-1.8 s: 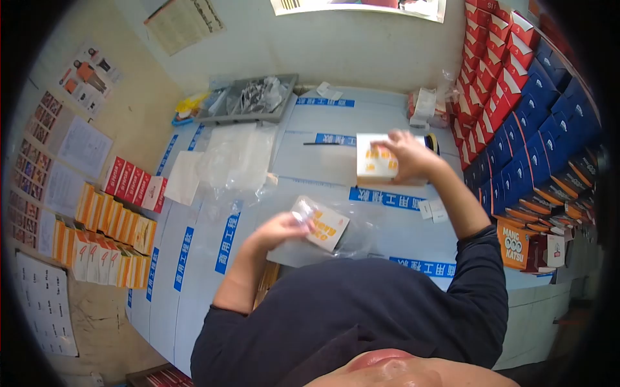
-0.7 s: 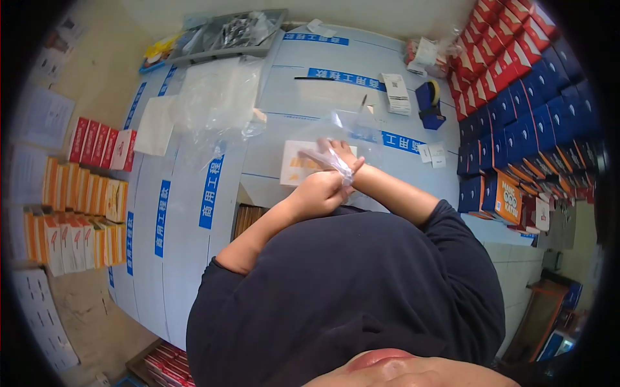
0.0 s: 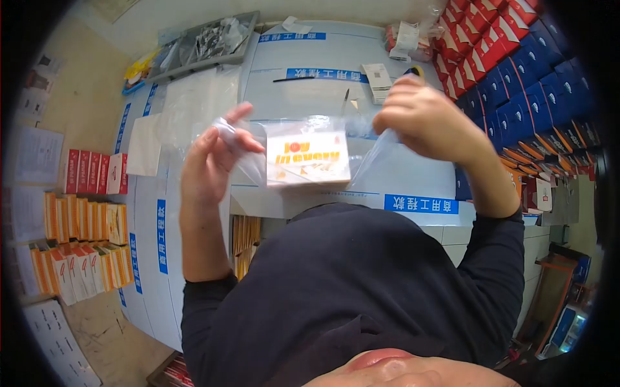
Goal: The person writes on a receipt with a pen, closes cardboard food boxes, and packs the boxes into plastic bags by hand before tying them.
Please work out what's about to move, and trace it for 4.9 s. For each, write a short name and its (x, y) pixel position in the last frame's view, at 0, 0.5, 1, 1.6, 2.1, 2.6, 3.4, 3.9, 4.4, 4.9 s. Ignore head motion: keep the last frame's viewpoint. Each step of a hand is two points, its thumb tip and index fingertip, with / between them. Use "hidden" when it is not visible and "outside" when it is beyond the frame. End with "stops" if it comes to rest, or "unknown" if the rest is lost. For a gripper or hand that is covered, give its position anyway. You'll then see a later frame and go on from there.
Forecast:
white and orange food box: (306, 158) (309, 148) (295, 118) (308, 153) (315, 142) (317, 146) (317, 146) (317, 146) (283, 114) (304, 128)
clear plastic bag: (312, 155) (315, 134) (305, 79) (308, 127) (300, 117) (331, 147) (324, 138) (328, 145) (215, 73) (311, 130)
left hand: (240, 142)/(254, 108) (241, 117)/(250, 96) (236, 97)/(242, 79) (269, 118)/(276, 114) (265, 96)/(263, 84) (238, 38)/(241, 37) (223, 30)/(219, 31) (205, 14)/(201, 11) (225, 46)/(231, 45) (288, 121)/(287, 106)
right hand: (395, 128)/(383, 132) (372, 84)/(375, 68) (353, 109)/(330, 76) (332, 114)/(335, 113) (333, 124)/(335, 117) (360, 162)/(368, 147) (353, 153)/(362, 136) (359, 160)/(368, 144) (297, 69)/(299, 35) (431, 100)/(423, 87)

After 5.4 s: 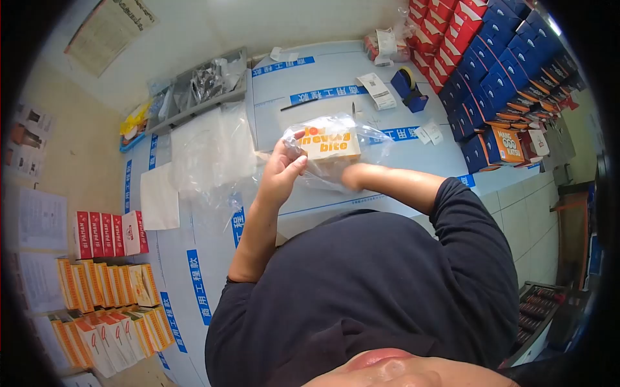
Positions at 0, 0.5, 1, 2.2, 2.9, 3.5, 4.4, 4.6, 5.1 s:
white and orange food box: (327, 142) (329, 140) (337, 143) hidden (375, 167) stops
clear plastic bag: (334, 150) (327, 145) (348, 114) (457, 192) stops
white paper receipt: (377, 91) (377, 91) (377, 91) (355, 173) (377, 153) (358, 157) (356, 159) (357, 160) (373, 159)
left hand: (303, 157)/(301, 131) (310, 165)/(314, 140) (282, 140)/(298, 114) (359, 111)/(359, 110) (431, 159)/(426, 139) (388, 144)/(394, 136) (392, 144)/(395, 135) (395, 144)/(387, 136) (400, 155)/(393, 147)
right hand: (321, 172)/(303, 157) (329, 179)/(322, 176) (412, 154)/(403, 142) (447, 211)/(441, 219) (440, 153)/(433, 122) (445, 169)/(448, 160) (431, 175)/(424, 172) (429, 172)/(422, 167) (438, 151)/(441, 147)

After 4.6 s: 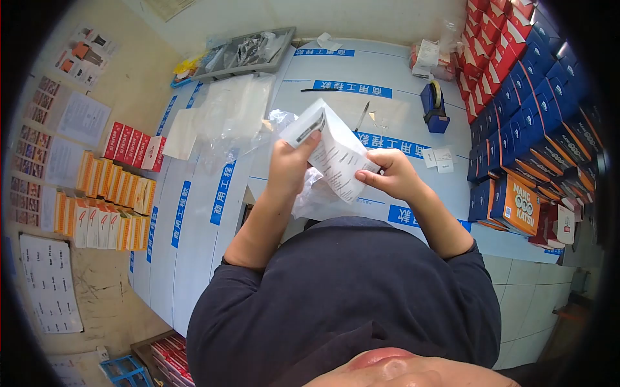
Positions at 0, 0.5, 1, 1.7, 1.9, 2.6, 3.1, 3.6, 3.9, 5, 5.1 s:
clear plastic bag: (312, 192) (312, 192) (312, 192) (312, 192) (312, 192) (259, 138) (310, 140) (319, 150) (308, 154) (308, 160) (307, 159)
white paper receipt: (332, 152) (346, 157) (347, 142) (321, 135) (333, 134) (304, 158) (308, 161) (312, 164) (293, 161) (280, 172) (282, 174)
left hand: (315, 132)/(318, 124) (312, 143)/(317, 135) (307, 136)/(310, 132) (277, 112)/(279, 113) (302, 111)/(301, 106) (236, 128)/(249, 117) (293, 154)/(284, 103) (304, 147)/(308, 137) (294, 151)/(300, 138) (317, 186)/(315, 177) (320, 191)/(316, 178)
right hand: (357, 176)/(359, 170) (374, 156)/(386, 155) (390, 126)/(391, 127) (393, 127)/(390, 110) (366, 128)/(365, 117) (317, 149)/(319, 146) (318, 149)/(323, 147) (326, 167)/(332, 122) (306, 181)/(325, 139) (303, 163)/(299, 119) (296, 150)/(290, 120)

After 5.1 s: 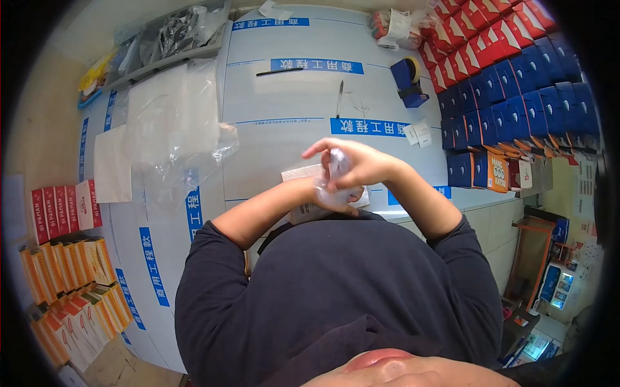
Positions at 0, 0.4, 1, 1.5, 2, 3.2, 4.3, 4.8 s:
white and orange food box: (320, 188) (325, 186) (320, 186) (327, 189) (324, 134) (238, 164) (242, 161) (247, 161)
clear plastic bag: (331, 182) (331, 186) (332, 207) (354, 197) (321, 143) (246, 165) (252, 169) (250, 158)
white paper receipt: (305, 207) (310, 208) (304, 214) (325, 168) (346, 120) (217, 169) (214, 167) (222, 168)
left hand: (356, 215)/(346, 200) (360, 214)/(347, 202) (350, 210)/(363, 191) (377, 225)/(366, 225) (334, 138)/(334, 134) (251, 152)/(243, 156) (255, 150)/(248, 155) (266, 147)/(263, 146)
right hand: (339, 186)/(315, 141) (358, 174)/(320, 132) (333, 214)/(320, 201) (304, 167)/(296, 170) (368, 152)/(376, 133) (279, 140)/(274, 140) (199, 36)/(202, 35) (246, 105)/(252, 101)

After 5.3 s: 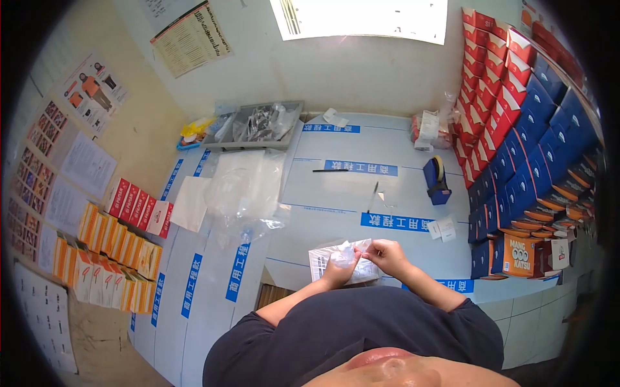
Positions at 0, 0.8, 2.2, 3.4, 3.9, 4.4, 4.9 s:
white and orange food box: (344, 262) (371, 273) stops
clear plastic bag: (344, 259) (384, 268) (381, 272) stops
left hand: (359, 253)/(358, 253) (380, 275)/(382, 272) (374, 276)/(374, 275) (374, 277)/(373, 275) (374, 277)/(372, 276) (374, 280)/(374, 276) (374, 285)/(374, 273)
right hand: (363, 255)/(370, 254) (383, 274)/(380, 278) (380, 279)/(382, 274) (380, 282)/(379, 275) (382, 284)/(379, 273) (381, 283)/(378, 271) (378, 283)/(380, 266)

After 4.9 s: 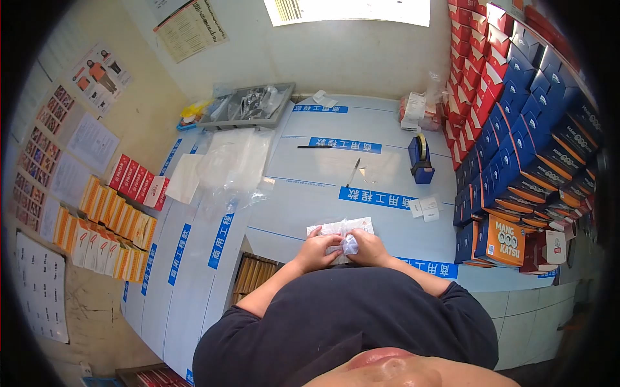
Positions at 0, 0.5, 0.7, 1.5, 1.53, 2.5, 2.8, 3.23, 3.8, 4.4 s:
left hand: (341, 253)/(341, 241) (335, 247)/(336, 241) (332, 252)/(331, 248) (338, 264)/(338, 246) (338, 263)/(338, 246) (339, 242)/(338, 242) (338, 241)/(337, 241) (334, 242)/(336, 242) (339, 250)/(337, 238) (343, 250)/(343, 237)
right hand: (346, 252)/(348, 235) (348, 250)/(350, 234) (350, 252)/(348, 237) (351, 251)/(348, 238) (351, 251)/(348, 238) (348, 252)/(349, 238) (348, 251)/(348, 237) (350, 248)/(348, 237) (349, 249)/(350, 238) (357, 231)/(346, 213)

